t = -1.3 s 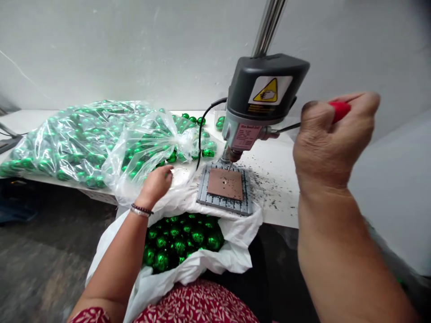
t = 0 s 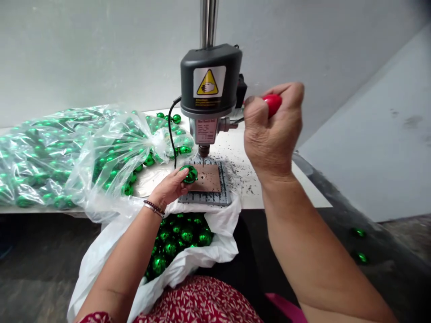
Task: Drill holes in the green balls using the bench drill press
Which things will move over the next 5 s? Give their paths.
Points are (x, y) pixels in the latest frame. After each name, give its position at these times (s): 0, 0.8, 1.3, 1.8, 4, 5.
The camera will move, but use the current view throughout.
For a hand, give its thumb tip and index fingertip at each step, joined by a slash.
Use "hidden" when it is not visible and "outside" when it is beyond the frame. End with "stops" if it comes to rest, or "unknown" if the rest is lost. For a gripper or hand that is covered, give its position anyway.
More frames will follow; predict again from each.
drill press lever with red knob: (271, 104) (273, 103) (272, 104) (272, 104) (272, 92) (269, 97)
shiny green ball: (189, 174) (202, 172) (201, 170) (201, 170) (198, 182) hidden
left hand: (192, 170)/(193, 170) (206, 180)/(201, 164) (207, 173)/(205, 167) (207, 175)/(204, 166) (202, 194)/(202, 179) (150, 178)/(144, 168)
right hand: (250, 96)/(260, 102) (255, 95)/(265, 103) (248, 96)/(265, 102) (251, 96)/(268, 102) (250, 87)/(259, 93) (245, 97)/(259, 97)

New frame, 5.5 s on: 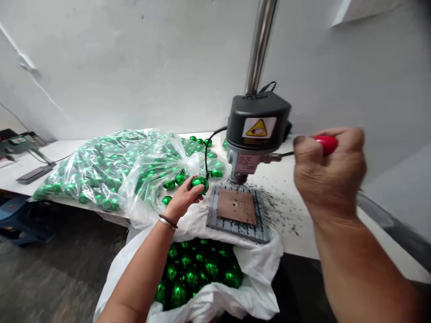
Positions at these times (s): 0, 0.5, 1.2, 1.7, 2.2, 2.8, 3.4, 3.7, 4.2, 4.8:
drill press lever with red knob: (325, 144) (324, 145) (325, 140) (325, 134) (327, 146) (322, 169) (315, 188) (309, 195) (329, 131) (331, 137)
shiny green ball: (199, 185) (223, 200) (228, 194) (235, 197) (236, 198) (237, 200) (237, 200) (238, 200) (225, 216) hidden
left hand: (203, 188)/(200, 179) (229, 205)/(225, 191) (235, 198)/(229, 188) (240, 201)/(235, 192) unknown
right hand: (295, 140)/(312, 140) (303, 134)/(308, 141) (302, 131)/(311, 135) (302, 127)/(315, 133) (304, 135)/(316, 142) (303, 160)/(307, 165) (296, 176)/(301, 177) (293, 182)/(298, 183) (302, 127)/(313, 132) (309, 132)/(316, 137)

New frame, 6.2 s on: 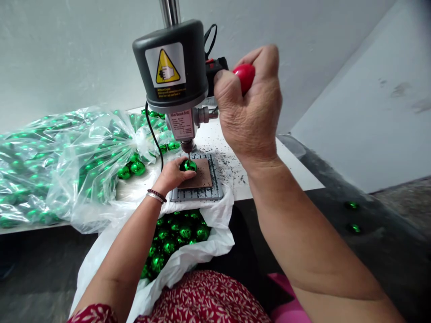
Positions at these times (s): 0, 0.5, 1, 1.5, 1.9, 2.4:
drill press lever with red knob: (243, 77) (245, 92) (244, 109) (242, 126) (239, 137) (245, 97)
right hand: (219, 72)/(239, 75) (222, 84)/(238, 90) (225, 102)/(234, 108) (224, 118)/(232, 121) (223, 129)/(230, 132) (224, 97)/(232, 102)

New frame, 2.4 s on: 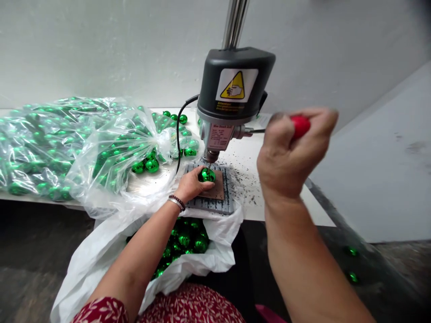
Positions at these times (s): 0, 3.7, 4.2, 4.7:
drill press lever with red knob: (299, 126) hidden (301, 115) (302, 113)
shiny green ball: hidden (150, 166) (160, 165) (184, 173)
left hand: (213, 185)/(208, 171) (144, 173)/(147, 164) (166, 171)/(162, 160) (183, 168)/(184, 161)

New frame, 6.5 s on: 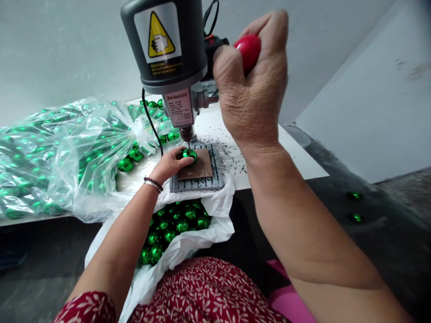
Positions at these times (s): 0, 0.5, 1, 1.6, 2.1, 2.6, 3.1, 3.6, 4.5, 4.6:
drill press lever with red knob: (247, 52) (246, 53) (247, 75) (245, 103) (239, 122) (234, 137) (239, 21) (224, 26) stops
shiny green ball: (189, 156) (192, 158) (194, 159) (194, 158) (193, 159) (193, 160) (186, 168) (155, 216) (159, 249) (157, 251)
left hand: (193, 159)/(192, 153) (197, 165)/(193, 150) (198, 166)/(193, 151) (198, 166)/(193, 150) (198, 167)/(194, 151) (198, 167)/(194, 152) (193, 175)/(190, 164) (148, 221)/(158, 198) (157, 273)/(157, 227) (158, 278)/(160, 228)
right hand: (230, 48)/(246, 51) (228, 50)/(243, 51) (230, 67)/(236, 80) (228, 100)/(232, 101) (222, 115)/(231, 118) (219, 125)/(230, 126) (218, 25)/(230, 29) unknown

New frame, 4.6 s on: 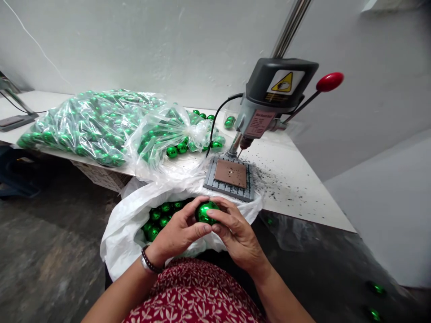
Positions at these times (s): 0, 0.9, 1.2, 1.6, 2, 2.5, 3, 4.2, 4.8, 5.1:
shiny green ball: (207, 214) (199, 205) (198, 206) (199, 207) (197, 208) (198, 210) (198, 210) hidden hidden hidden
shiny green ball: (172, 152) (172, 152) (172, 152) (172, 152) (172, 152) (172, 152) (172, 152) (199, 159) (222, 177) (224, 166)
left hand: (212, 227)/(212, 199) (190, 208)/(191, 194) (191, 206)/(194, 199) (190, 207)/(192, 197) (194, 212)/(192, 194) (199, 222)/(194, 195) (196, 221)/(192, 196) (203, 160)/(200, 152) (230, 179)/(228, 175) (228, 160)/(224, 165)
right hand: (212, 227)/(206, 210) (208, 213)/(206, 199) (210, 210)/(206, 202) (209, 214)/(208, 204) (206, 218)/(207, 207) (206, 222)/(208, 209) (206, 222)/(206, 211) (217, 200)/(210, 199) (232, 181)/(228, 174) (244, 181)/(238, 179)

